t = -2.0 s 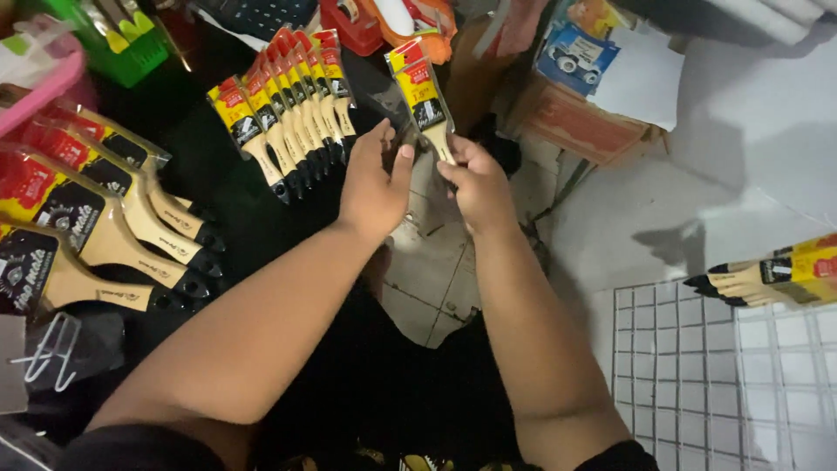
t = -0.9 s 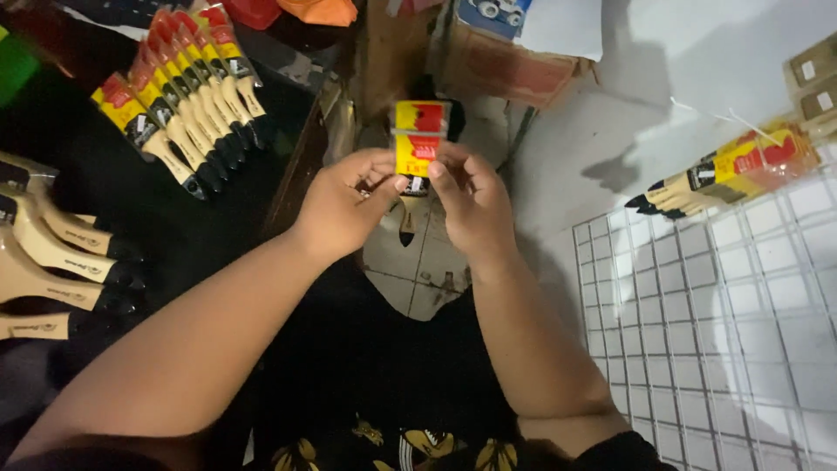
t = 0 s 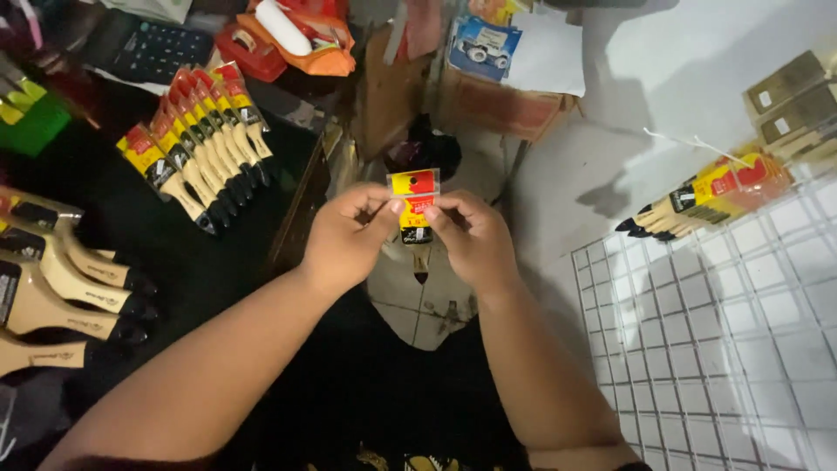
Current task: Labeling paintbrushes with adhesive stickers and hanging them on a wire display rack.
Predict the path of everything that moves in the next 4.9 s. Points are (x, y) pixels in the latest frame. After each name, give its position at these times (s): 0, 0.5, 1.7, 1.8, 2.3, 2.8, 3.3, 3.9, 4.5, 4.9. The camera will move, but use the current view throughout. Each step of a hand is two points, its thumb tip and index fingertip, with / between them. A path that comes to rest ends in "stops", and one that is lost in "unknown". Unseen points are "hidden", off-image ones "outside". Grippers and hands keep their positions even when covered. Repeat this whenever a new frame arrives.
small paintbrush in red and yellow sleeve: (416, 220) (439, 211) (473, 207) (476, 205) (461, 194) (458, 210) (459, 209) (435, 205) (441, 207) (434, 181)
left hand: (399, 203)/(400, 198) (433, 190)/(437, 184) (452, 216)/(449, 213) (451, 232)/(444, 226) (437, 202)/(435, 188) (440, 221)/(426, 197) (454, 222)/(444, 193) (434, 208)/(440, 199) (432, 212)/(439, 184) (399, 172)/(340, 124)
right hand: (425, 210)/(426, 213) (452, 195)/(452, 202) (472, 209)/(483, 213) (485, 204)/(492, 208) (489, 199)/(536, 182) (455, 191)/(462, 192) (439, 223)/(477, 213) (452, 214)/(490, 181) (496, 201)/(494, 204) (517, 202)/(506, 201)

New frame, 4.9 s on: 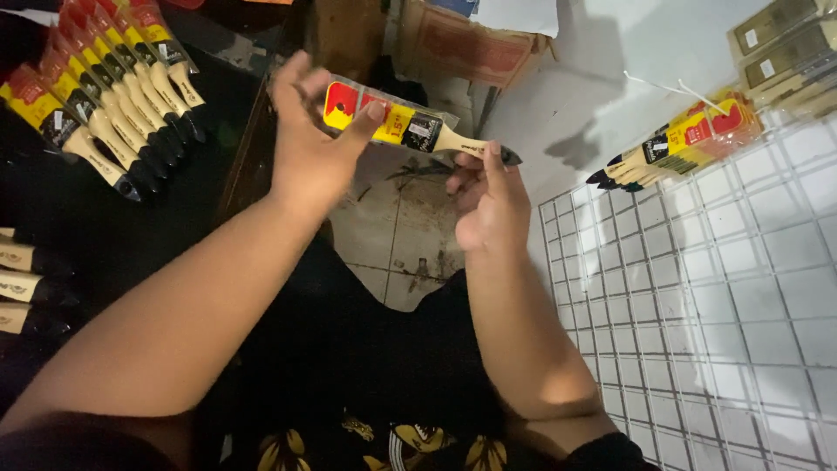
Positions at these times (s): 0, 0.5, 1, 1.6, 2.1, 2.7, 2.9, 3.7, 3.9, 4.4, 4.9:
small paintbrush in red and yellow sleeve: (411, 128) (390, 129) (393, 164) (415, 169) (426, 181) (446, 186) (475, 177) (591, 132) (598, 131) (605, 134) (642, 132)
left hand: (372, 118)/(304, 64) (377, 119)/(366, 105) (397, 137)/(381, 134) (411, 146)/(400, 141) (418, 155)/(420, 151) (444, 154)/(440, 154) (476, 146)/(474, 147) (628, 93)/(615, 98) (637, 90)/(623, 94) (646, 93)/(635, 98) (648, 128)/(647, 92)
right hand: (497, 150)/(485, 150) (473, 156)/(464, 170) (419, 163)/(434, 145) (437, 153)/(439, 154) (448, 154)/(445, 158) (486, 157)/(487, 163) (523, 153)/(526, 160) (654, 125)/(653, 128) (661, 121)/(660, 126) (670, 122)/(661, 133) (680, 133)/(674, 136)

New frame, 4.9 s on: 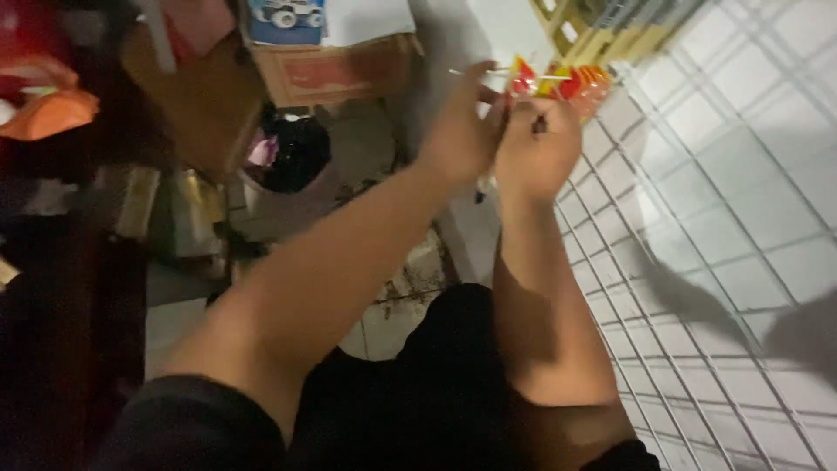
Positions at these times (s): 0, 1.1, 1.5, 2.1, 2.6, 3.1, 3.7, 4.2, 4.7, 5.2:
small paintbrush in red and yellow sleeve: (514, 99) (532, 108) stops
small paintbrush in red and yellow sleeve: outside outside outside outside outside outside (29, 198) (46, 214) (134, 232) (134, 266)
left hand: (501, 104)/(488, 66) (468, 179)/(475, 138) (334, 176)/(333, 154) (45, 236)/(39, 222) outside outside outside/(20, 244) (38, 236)/(21, 224) (118, 249)/(112, 242) (106, 252)/(111, 247)
right hand: (525, 106)/(521, 109) (553, 115)/(557, 124) (430, 142)/(439, 154) (174, 184)/(189, 185) (11, 252)/(3, 244) (6, 235)/(48, 224) (70, 237)/(92, 217) (104, 280)/(113, 239) (115, 244)/(142, 207) (120, 257)/(147, 252)

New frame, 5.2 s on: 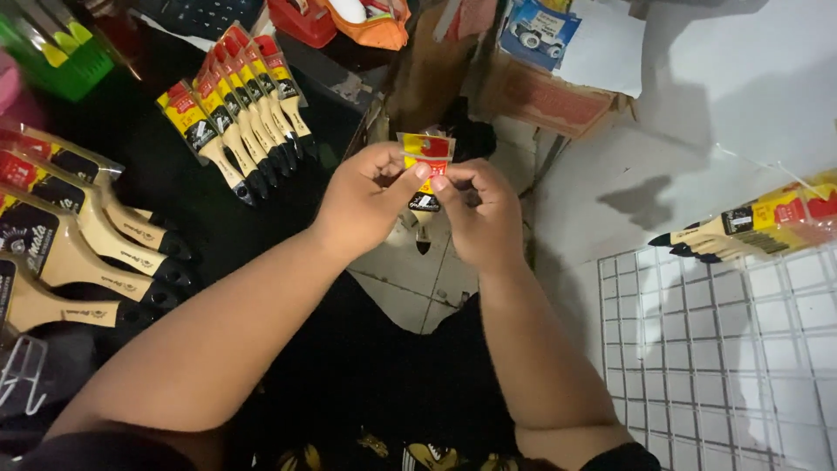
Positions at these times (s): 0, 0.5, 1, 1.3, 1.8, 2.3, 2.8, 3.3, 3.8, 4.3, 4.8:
small paintbrush in red and yellow sleeve: (425, 187) (430, 186) (426, 178) (431, 177) (433, 168) (439, 170) (436, 177) (438, 177) (433, 183) (438, 175) (414, 180)
left hand: (432, 169)/(426, 165) (440, 175)/(425, 166) (433, 184)/(425, 163) (430, 178)/(425, 158) (447, 204)/(444, 177) (419, 187)/(433, 161) (435, 188)/(448, 170) (429, 186)/(441, 171) (408, 174)/(431, 167) (434, 184)/(448, 174) (415, 169)/(424, 179)
right hand: (434, 177)/(439, 181) (443, 175)/(449, 181) (440, 183)/(442, 176) (440, 186)/(447, 177) (426, 184)/(436, 172) (449, 178)/(455, 148) (435, 181)/(444, 165) (458, 179)/(462, 169) (444, 187)/(435, 185) (469, 176)/(474, 150) (427, 165)/(432, 153)

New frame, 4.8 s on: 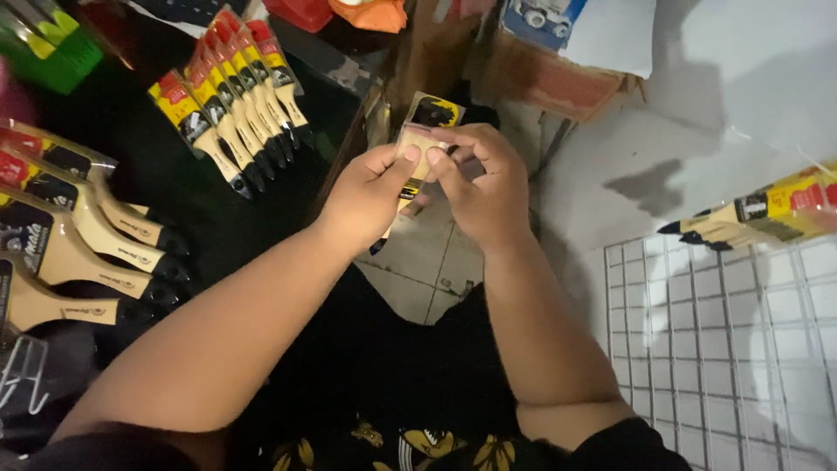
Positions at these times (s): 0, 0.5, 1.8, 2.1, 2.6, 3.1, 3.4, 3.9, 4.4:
small paintbrush in red and yellow sleeve: (415, 165) (368, 110) outside (364, 3) (364, 2) outside outside (401, 22) (438, 115)
left hand: (416, 153)/(425, 163) (359, 88)/(374, 106) (346, 4)/(365, 16) (354, 12)/(364, 14) (356, 10)/(369, 22) (360, 6)/(365, 11) (355, 5)/(368, 15) (388, 3)/(417, 28) (426, 105)/(446, 99)
right hand: (428, 149)/(433, 136) (398, 94)/(406, 85) outside outside outside outside outside (443, 67)/(451, 67) (443, 145)/(454, 131)

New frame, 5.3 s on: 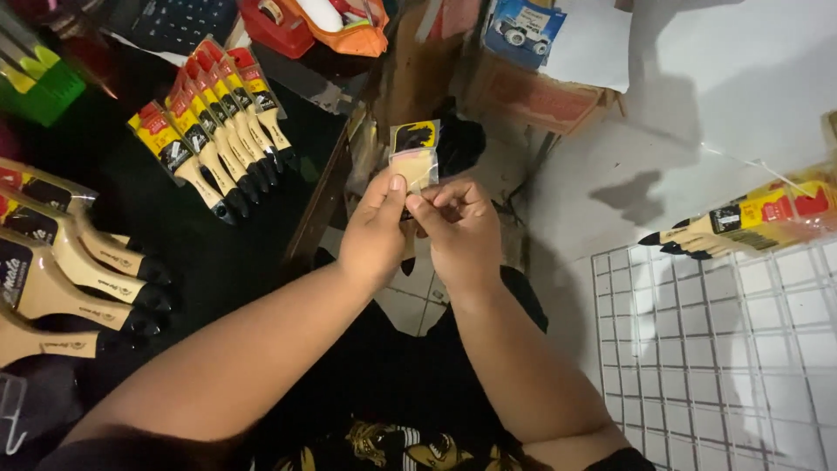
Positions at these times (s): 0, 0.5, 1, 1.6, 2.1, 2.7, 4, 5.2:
small paintbrush in red and yellow sleeve: (412, 177) (415, 181) (412, 184) (403, 181) (409, 178) (428, 180) (484, 244) (710, 200)
left hand: (398, 184)/(411, 168) (409, 183)/(416, 170) (410, 180)/(413, 175) (412, 190)/(418, 176) (411, 200)/(419, 176) (433, 213)/(414, 157) (461, 231)/(462, 229) (704, 178)/(704, 178)
right hand: (412, 197)/(440, 206) (412, 196)/(437, 212) (409, 210)/(426, 219) (433, 202)/(443, 187) (419, 217)/(421, 179) (411, 211)/(434, 191) (511, 241)/(516, 245) (731, 206)/(721, 212)

